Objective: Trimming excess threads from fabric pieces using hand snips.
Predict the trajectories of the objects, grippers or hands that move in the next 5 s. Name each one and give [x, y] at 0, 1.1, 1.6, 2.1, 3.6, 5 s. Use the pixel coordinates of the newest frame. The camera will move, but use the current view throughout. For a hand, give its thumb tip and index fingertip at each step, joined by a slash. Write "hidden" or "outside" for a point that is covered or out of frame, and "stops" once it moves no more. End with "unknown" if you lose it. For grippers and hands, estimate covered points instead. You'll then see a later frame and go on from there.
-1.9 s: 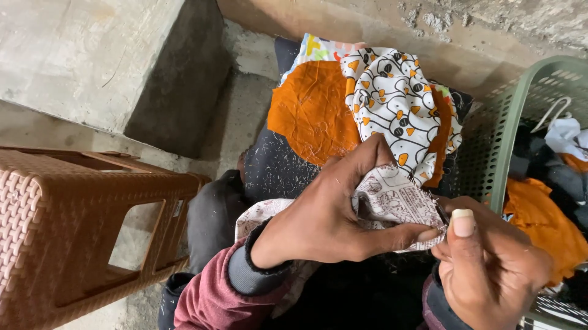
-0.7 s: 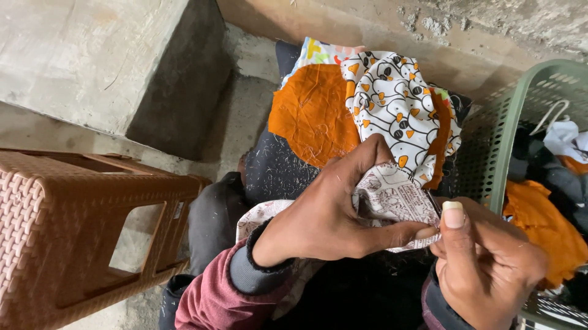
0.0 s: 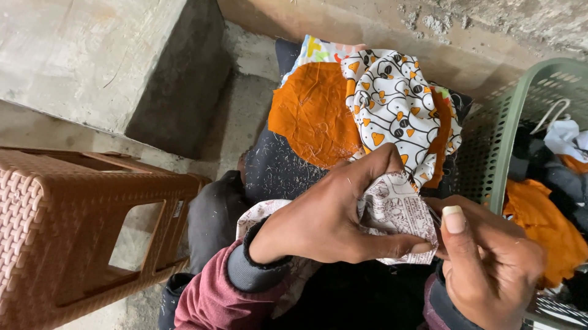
white fabric with maroon print: [397, 209] [398, 212] [399, 214] [399, 213] [398, 206] [368, 205]
metal thread snips: [435, 215] [431, 209] [432, 211] [431, 211] [433, 206] [499, 203]
left hand: [423, 249]/[399, 190] [423, 251]/[399, 195] [421, 255]/[402, 195] [423, 252]/[399, 193] [424, 242]/[408, 189] [364, 144]/[350, 164]
right hand: [451, 211]/[450, 257] [446, 204]/[430, 235] [446, 206]/[460, 263] [443, 204]/[454, 260] [443, 199]/[451, 257] [472, 193]/[471, 194]

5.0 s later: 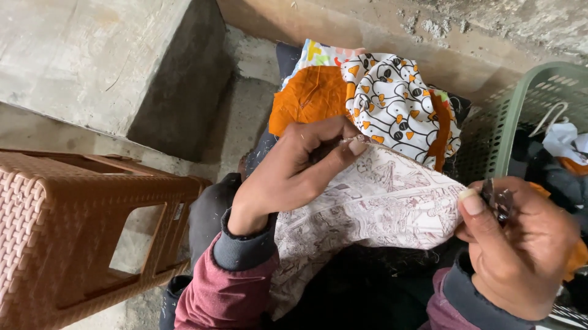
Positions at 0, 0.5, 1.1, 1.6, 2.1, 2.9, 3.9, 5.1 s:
white fabric with maroon print: [367, 206] [347, 187] [370, 159] [368, 163] [371, 167] [371, 168] [371, 166] [378, 200]
metal thread snips: [496, 204] [449, 161] [441, 181] [426, 185] [428, 190] [428, 190] [445, 186] [486, 202]
left hand: [363, 146]/[349, 165] [343, 107]/[331, 134] [404, 170]/[375, 100] [409, 185]/[375, 125] [409, 190]/[381, 110] [411, 191]/[383, 111] [410, 188]/[383, 112] [375, 155]/[356, 147]
right hand: [469, 195]/[469, 195] [427, 161]/[437, 182] [419, 180]/[422, 191] [446, 187]/[431, 203] [441, 184]/[446, 231] [439, 185]/[439, 227] [459, 207]/[459, 190] [444, 191]/[457, 184]

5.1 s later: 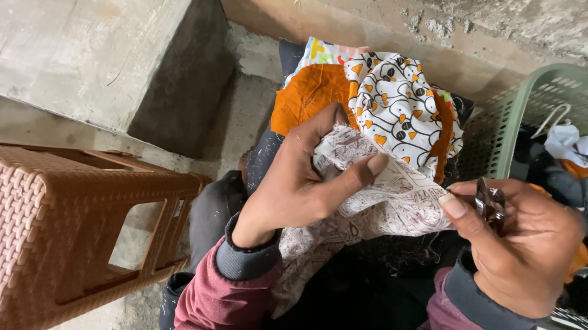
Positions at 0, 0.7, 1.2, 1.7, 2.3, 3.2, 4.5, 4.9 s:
white fabric with maroon print: [381, 202] [368, 178] [379, 188] [379, 188] [379, 187] [380, 186] [385, 190] [387, 196]
metal thread snips: [491, 205] [449, 207] [432, 210] [431, 209] stops
left hand: [381, 157]/[362, 148] [410, 194]/[388, 151] [418, 209]/[405, 157] [418, 211]/[403, 162] [419, 207]/[408, 150] [421, 207]/[408, 150] [422, 211]/[414, 157] [425, 220]/[412, 177]
right hand: [448, 193]/[461, 187] [471, 212]/[448, 194] [447, 206]/[456, 247] [445, 201]/[449, 243] [444, 198]/[451, 245] [443, 199]/[437, 231] [445, 202]/[448, 247] [445, 203]/[454, 251]

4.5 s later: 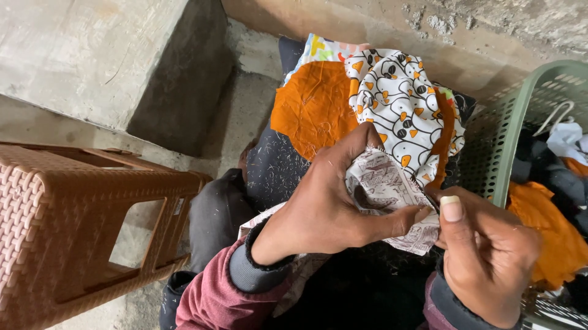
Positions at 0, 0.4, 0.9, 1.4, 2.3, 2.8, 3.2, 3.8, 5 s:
metal thread snips: [432, 202] [431, 204] [431, 203] [432, 199] [479, 205] [469, 211] [463, 211] [438, 201] [430, 197]
left hand: [424, 210]/[416, 155] [426, 219]/[414, 175] [430, 220]/[416, 175] [429, 216]/[420, 168] [410, 215]/[392, 175] [422, 200]/[389, 175] [425, 196]/[377, 170] [423, 204]/[391, 171] [424, 204]/[392, 171]
right hand: [447, 201]/[450, 246] [447, 202]/[456, 250] [445, 201]/[460, 250] [453, 201]/[444, 240] [451, 193]/[450, 195] [443, 200]/[445, 202] [443, 205]/[443, 203] [446, 194]/[461, 246] [440, 190]/[451, 238]

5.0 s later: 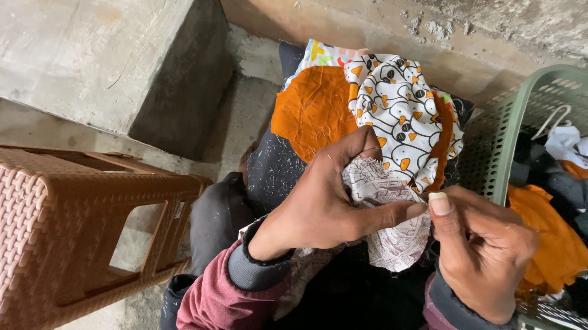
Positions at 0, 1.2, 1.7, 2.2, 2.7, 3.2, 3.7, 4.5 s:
white fabric with maroon print: [382, 191] [385, 197] [383, 196] [384, 198] [386, 199] [391, 200] stops
left hand: [418, 208]/[387, 175] [420, 216]/[390, 183] [420, 214]/[382, 182] [421, 215]/[388, 184] [421, 218]/[399, 186] [425, 222]/[388, 180] stops
right hand: [435, 194]/[446, 241] [432, 195]/[441, 241] [437, 196]/[436, 243] [432, 197]/[440, 248] [435, 194]/[449, 247] [433, 194]/[435, 237] [429, 192]/[416, 215] [434, 193]/[426, 229]

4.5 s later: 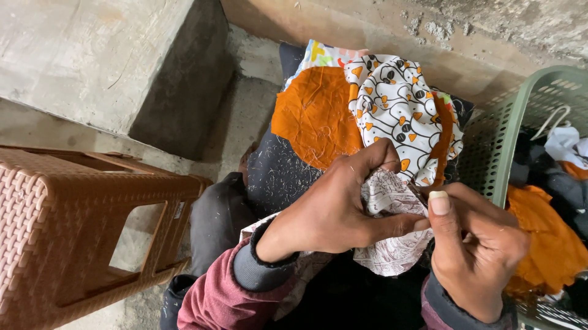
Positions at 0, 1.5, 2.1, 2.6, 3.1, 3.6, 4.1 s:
white fabric with maroon print: [391, 202] [381, 202] [363, 210] [382, 231] [376, 231] [382, 199] [384, 206]
metal thread snips: [424, 200] [457, 206] [472, 207] [477, 204] [486, 204] [474, 220] [463, 223]
left hand: [424, 224]/[391, 179] [388, 237]/[374, 181] [351, 123]/[307, 154] [402, 239]/[423, 190] [400, 203]/[398, 205] [418, 213]/[404, 183] [421, 225]/[401, 196]
right hand: [433, 194]/[425, 230] [424, 197]/[432, 197] [438, 197]/[444, 197] [445, 199]/[440, 201] [455, 199]/[451, 201] [441, 203]/[447, 201] [478, 240]/[450, 193]

